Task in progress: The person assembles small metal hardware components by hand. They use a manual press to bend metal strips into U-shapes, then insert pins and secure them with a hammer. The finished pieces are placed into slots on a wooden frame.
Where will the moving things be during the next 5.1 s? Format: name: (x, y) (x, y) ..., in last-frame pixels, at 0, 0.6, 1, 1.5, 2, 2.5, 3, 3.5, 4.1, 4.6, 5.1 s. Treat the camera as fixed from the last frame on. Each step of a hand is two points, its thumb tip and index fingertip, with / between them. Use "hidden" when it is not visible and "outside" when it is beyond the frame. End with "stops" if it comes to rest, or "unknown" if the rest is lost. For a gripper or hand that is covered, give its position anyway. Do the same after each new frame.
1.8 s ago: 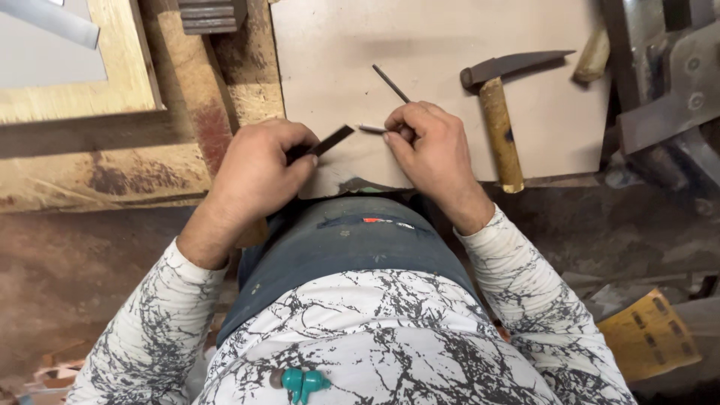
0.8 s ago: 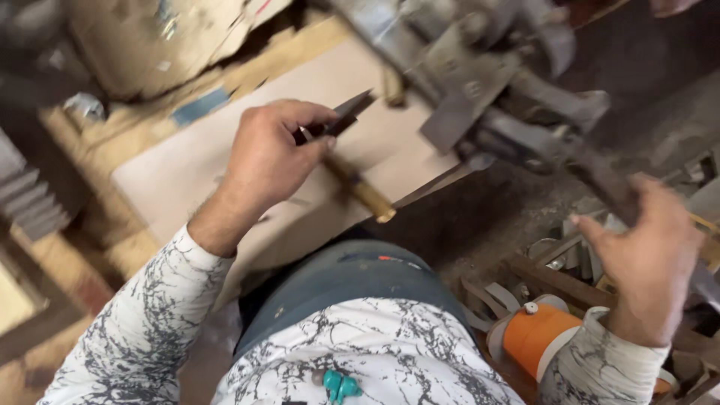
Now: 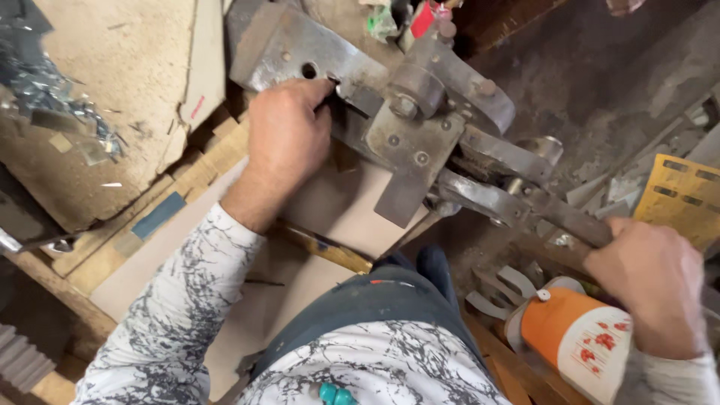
bent metal strip: (332, 84) (338, 96) (335, 93) (300, 181) (216, 345) (210, 339) (216, 336) (217, 338) (222, 336) (224, 335) (206, 333)
steel press lever: (585, 228) (591, 240) (577, 234) (577, 230) (508, 300) (508, 300) (508, 300) (508, 300) hidden hidden hidden
small white ribbed piece: hidden hidden hidden hidden (177, 345) (200, 336) (202, 336) (205, 338) (197, 342) (200, 341) (162, 337)
left hand: (318, 110)/(329, 94) (323, 114)/(338, 99) (318, 111)/(337, 96) (300, 195)/(293, 177) (212, 346)/(209, 347) (192, 354)/(189, 348) (199, 350)/(195, 353) (202, 349)/(198, 347) (209, 352)/(209, 341) (211, 350)/(211, 340) (194, 356)/(192, 347)
right hand: (591, 250)/(606, 239) (577, 256)/(610, 259) (565, 258)/(589, 251) (549, 238)/(588, 202) (233, 342)/(207, 323) (241, 326)/(228, 312) (244, 320)/(233, 313) (244, 320)/(237, 312) (242, 318)/(235, 313) (243, 318)/(236, 312) (252, 311)/(239, 285)

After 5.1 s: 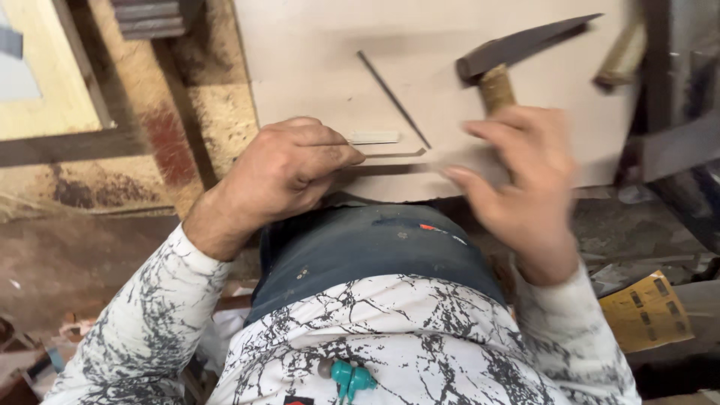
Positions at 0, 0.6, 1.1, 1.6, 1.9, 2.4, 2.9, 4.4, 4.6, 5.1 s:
bent metal strip: (380, 155) outside outside outside outside (367, 134) (334, 118) (335, 139) (331, 130) (169, 126)
wooden-handled hammer: (501, 99) (501, 99) (501, 99) (501, 99) (501, 99) (501, 99) (501, 99) (501, 99) (501, 99) (477, 97)
steel press lever: hidden outside (693, 294) (683, 298) (687, 292) outside stops
small white ribbed piece: (374, 138) (374, 138) (374, 138) (374, 138) (374, 138) (374, 138) (326, 125) (334, 123) (332, 117) (259, 91)
left hand: (343, 169)/(357, 159) outside outside outside outside (343, 130)/(351, 124) (325, 144)/(318, 96) (320, 139)/(318, 125) (320, 128)/(314, 112) (145, 103)/(126, 107)
right hand: (452, 170)/(473, 133) (672, 284)/(708, 292) (676, 319)/(685, 316) (664, 316)/(677, 312) (657, 309)/(673, 313) (572, 223)/(613, 197) (354, 135)/(352, 114) (359, 143)/(368, 126) (356, 139)/(363, 117) (436, 143)/(480, 98)

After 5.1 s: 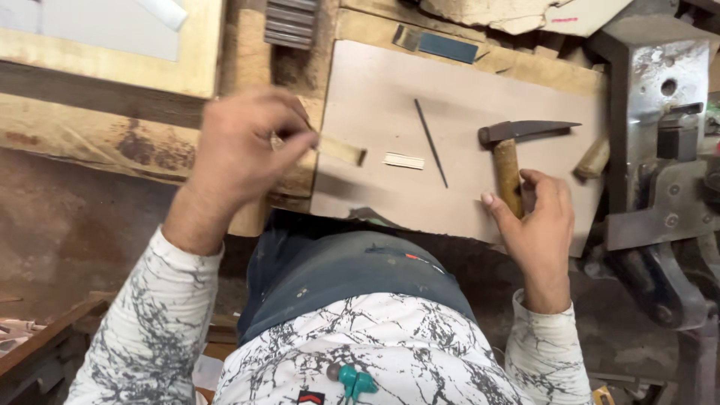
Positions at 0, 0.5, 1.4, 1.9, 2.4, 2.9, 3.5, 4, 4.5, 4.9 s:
bent metal strip: (332, 147) (304, 25) (336, 38) (332, 32) (336, 26) (330, 27) (333, 31) (325, 24) (329, 38) (336, 125)
wooden-handled hammer: (507, 171) (603, 149) (391, 113) (388, 105) (385, 130) (366, 84) (365, 72) (339, 59) (494, 109) (514, 119)
left hand: (320, 128)/(308, 128) outside outside outside outside outside outside outside outside (339, 73)/(351, 65)
right hand: (488, 198)/(527, 173) (536, 172)/(558, 157) (342, 147)/(392, 90) (341, 149)/(390, 82) (332, 149)/(376, 88) (322, 141)/(368, 73) (325, 135)/(372, 76) (313, 127)/(363, 42) (455, 162)/(505, 131) (499, 166)/(531, 130)

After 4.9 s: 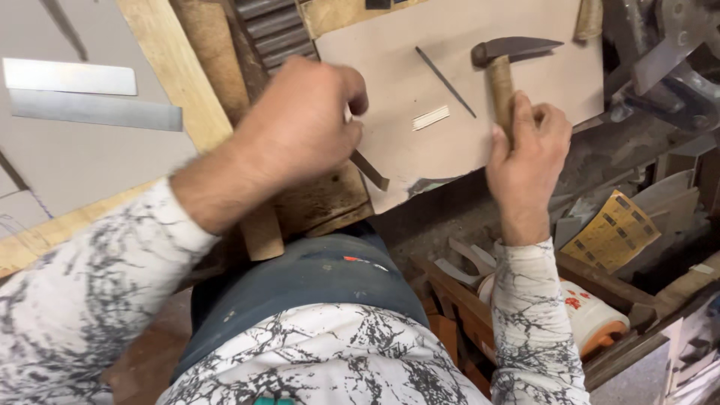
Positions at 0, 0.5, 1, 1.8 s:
bent metal strip: (366, 166) (410, 136) (409, 134) (405, 140)
small white ribbed piece: (431, 118) (420, 121) (419, 131) (416, 137)
left hand: (352, 120)/(357, 107) (404, 110)/(384, 111) (408, 112)/(391, 113) (410, 117)/(394, 119)
right hand: (499, 132)/(520, 95) (429, 172)/(428, 103) (429, 140)/(430, 126) (429, 142)/(429, 134)

